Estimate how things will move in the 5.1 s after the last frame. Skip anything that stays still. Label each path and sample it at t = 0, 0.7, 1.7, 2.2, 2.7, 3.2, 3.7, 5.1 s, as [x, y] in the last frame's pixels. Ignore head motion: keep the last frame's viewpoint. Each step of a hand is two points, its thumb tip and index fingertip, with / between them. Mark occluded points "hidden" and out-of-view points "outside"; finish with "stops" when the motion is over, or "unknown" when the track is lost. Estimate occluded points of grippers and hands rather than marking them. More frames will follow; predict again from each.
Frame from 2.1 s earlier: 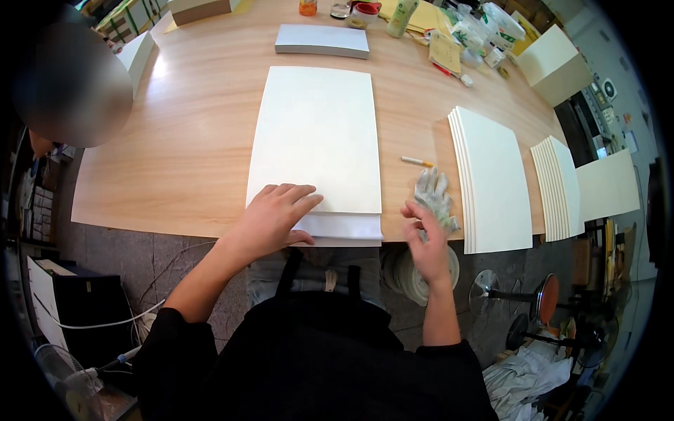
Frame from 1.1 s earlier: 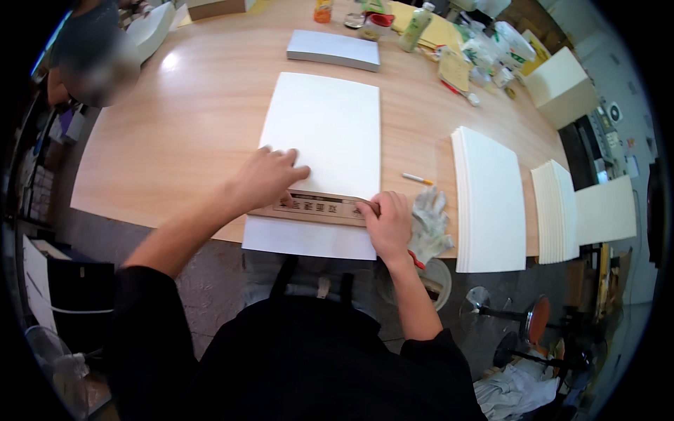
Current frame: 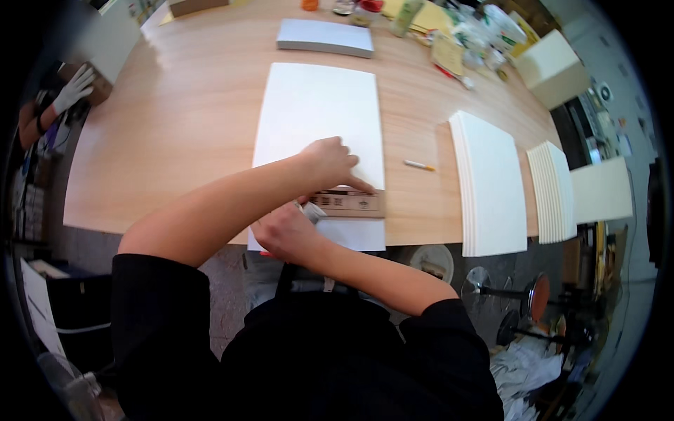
white paper pad: [321, 124] [328, 116] [155, 154] [150, 150] stops
white paper pad: [492, 181] [492, 181] [492, 181] [492, 181] [503, 190] [503, 176] [469, 181] [317, 140]
brown printed paper strip: [326, 203] [330, 177] [146, 222] [133, 225] stops
white work glove with red cuff: [307, 214] [423, 217] [434, 216] stops
left hand: [329, 191]/[368, 196] [315, 177]/[317, 172] [129, 244]/[130, 221] [430, 200]/[445, 197] [475, 224]/[481, 217] [494, 214]/[497, 205] [459, 161]/[477, 135] [247, 229]/[243, 206]
right hand: [274, 232]/[269, 220] [432, 185]/[428, 182] [202, 174]/[209, 167] [385, 270]/[379, 266] [453, 254]/[479, 243] [461, 253]/[489, 243] [475, 247]/[471, 233] [390, 192]/[385, 188]

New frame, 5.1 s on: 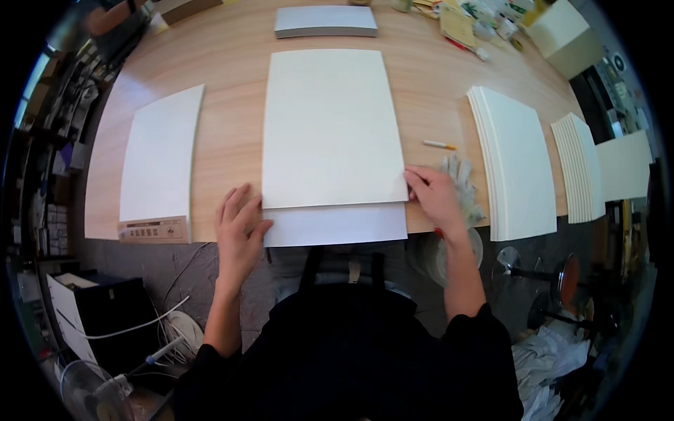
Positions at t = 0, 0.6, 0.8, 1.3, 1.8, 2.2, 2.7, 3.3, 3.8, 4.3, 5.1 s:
white paper pad: [332, 126] [338, 129] [337, 125] [337, 121] [336, 115] [338, 112] [334, 108] [337, 107] [339, 107] [343, 86] [174, 152]
brown printed paper strip: [153, 229] [153, 229] [153, 229] [153, 229] [153, 229] [153, 229] [153, 229] [153, 229] [153, 229] [153, 229] [170, 219]
brown printed paper strip: [335, 224] [335, 224] [335, 224] [354, 219] [342, 189] [339, 189] [344, 189] [347, 190] [345, 182] [336, 122] hidden
white work glove with red cuff: [462, 192] [462, 192] [462, 192] [462, 192] [462, 192] [462, 192] [439, 200] [300, 193] [456, 184] [462, 200] [462, 200]
left hand: [266, 222]/[260, 199] [264, 223]/[259, 195] [275, 219]/[265, 184] [326, 231]/[337, 182] [307, 187]/[289, 180] [310, 184]/[327, 162] [334, 177]/[388, 178] [338, 173]/[390, 178] [320, 191]/[351, 170] [291, 116]/[288, 112] [151, 236]/[133, 215]
right hand: [412, 176]/[408, 173] [403, 180]/[405, 172] [405, 178]/[404, 170] [412, 219]/[416, 194] [386, 180]/[400, 179] [390, 179]/[400, 175] [442, 196]/[444, 189] [263, 223]/[261, 213] [444, 198]/[448, 188] [395, 116]/[380, 120] [193, 146]/[202, 145]

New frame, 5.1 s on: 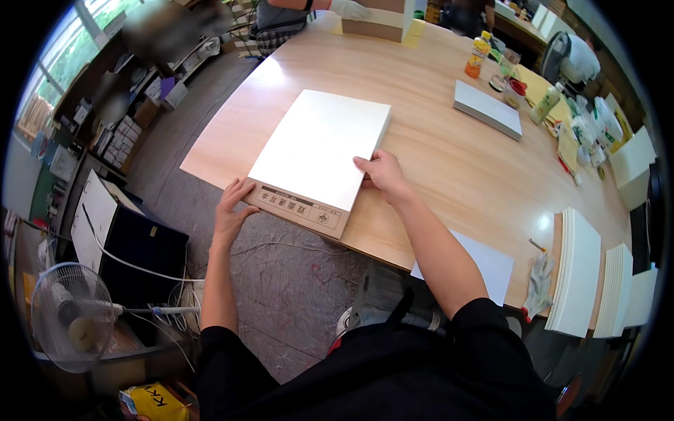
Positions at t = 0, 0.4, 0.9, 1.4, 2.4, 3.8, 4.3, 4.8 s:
white paper pad: [578, 272] [578, 272] [578, 272] [576, 283] [586, 262] [473, 198] [476, 202] [477, 203]
brown printed paper strip: [296, 207] [284, 205] [281, 201] stops
left hand: [259, 212]/[252, 181] [243, 194]/[237, 172] [542, 286]/[555, 283] [549, 307]/[561, 305] [572, 282]/[569, 276] [421, 200]/[416, 204] [403, 256]/[408, 231] [399, 254]/[405, 228]
right hand: [354, 157]/[359, 160] [393, 228]/[388, 223] [508, 321]/[504, 313] [523, 328]/[526, 334] [559, 327]/[554, 325] [512, 255]/[509, 248] [509, 261]/[507, 256] [504, 263]/[507, 258]

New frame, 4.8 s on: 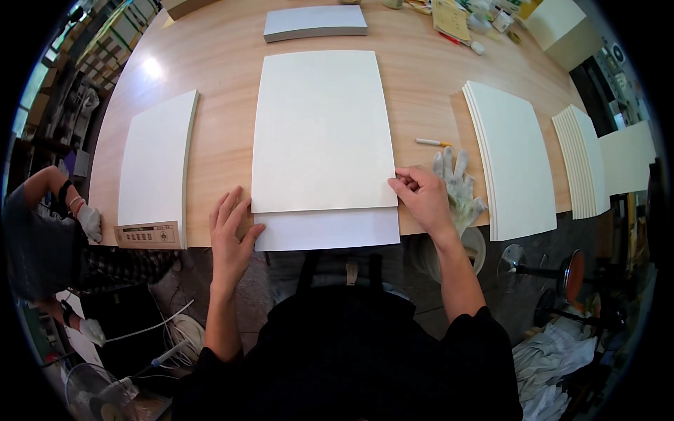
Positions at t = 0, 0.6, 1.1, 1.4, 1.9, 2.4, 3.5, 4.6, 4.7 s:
white paper pad: [322, 129] [321, 132] [340, 129] [326, 128] [314, 116] [321, 117] [309, 107] [259, 119] [154, 154]
brown printed paper strip: [326, 228] [326, 228] [326, 228] [332, 224] [328, 194] [335, 191] [335, 194] [262, 148] [182, 194]
white work glove with red cuff: [458, 189] [458, 189] [458, 189] [458, 189] [458, 189] [458, 189] [319, 202] [444, 196] [444, 196]
left hand: [258, 228]/[248, 200] [260, 226]/[252, 198] [311, 243]/[312, 190] [306, 243]/[312, 193] [292, 194]/[275, 188] [312, 182]/[360, 160] [339, 171]/[379, 179] [220, 144]/[227, 135] [165, 198]/[168, 187]
right hand: [393, 182]/[396, 173] [394, 181]/[397, 172] [409, 188]/[408, 177] [394, 240]/[406, 196] [375, 185]/[392, 185] [388, 178]/[396, 171] [298, 230]/[295, 220] [348, 114]/[333, 115] [277, 117]/[269, 110]

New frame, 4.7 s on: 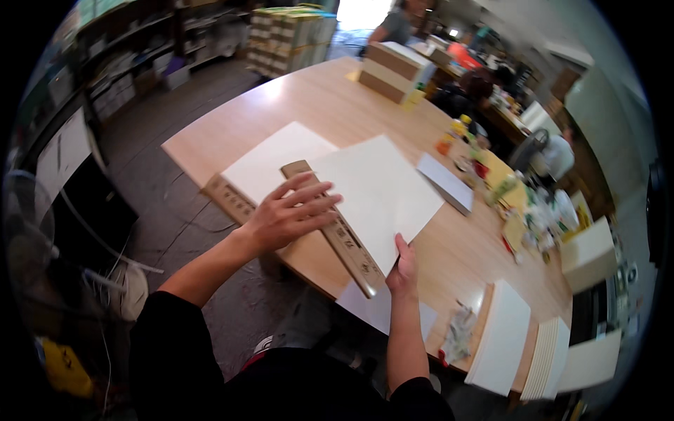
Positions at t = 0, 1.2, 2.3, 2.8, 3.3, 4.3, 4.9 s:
white paper pad: [374, 200] hidden [297, 174] stops
white paper pad: [501, 337] [501, 337] [505, 344] [509, 343] [509, 343] [439, 254] [413, 254]
brown printed paper strip: [337, 228] [270, 216] stops
left hand: [317, 216]/[329, 214] [387, 209]/[396, 196] [475, 355]/[483, 359] [476, 359]/[484, 358] [481, 358]/[488, 355] [402, 228]/[404, 236] [372, 243]/[366, 247]
right hand: [399, 231]/[392, 221] [396, 344]/[389, 342] [461, 376]/[473, 376] [469, 379]/[475, 380] [474, 381]/[480, 379] [459, 318]/[457, 300] [442, 307]/[438, 303]

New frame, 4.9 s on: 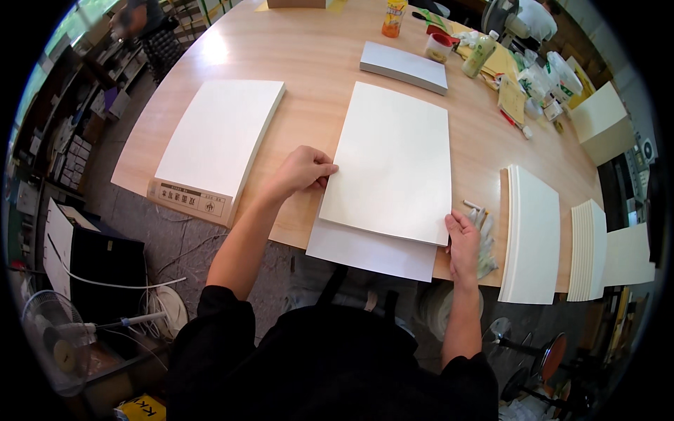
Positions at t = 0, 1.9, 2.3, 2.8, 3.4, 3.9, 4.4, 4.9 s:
white paper pad: [393, 161] [405, 168] [399, 152] [398, 150] [392, 146] [395, 147] [396, 153] [407, 132]
brown printed paper strip: [371, 252] [379, 254] [380, 223] [386, 223] [373, 226] [376, 221] [382, 218] [394, 157]
white work glove with red cuff: [483, 244] [483, 244] [483, 244] [467, 254] [415, 229] [412, 235] [467, 249] [482, 245]
left hand: [335, 167]/[331, 173] [354, 254]/[374, 216] [356, 214]/[343, 201] [375, 211]/[417, 211] [375, 213]/[426, 222] [363, 210]/[431, 215] [363, 233]/[381, 213] [351, 130]/[357, 131]
right hand: [448, 216]/[444, 211] [422, 275]/[443, 242] [424, 227]/[437, 231] [457, 224]/[461, 220] [404, 249]/[400, 239] [408, 254]/[406, 247] [470, 247]/[473, 239] [433, 163]/[418, 160]

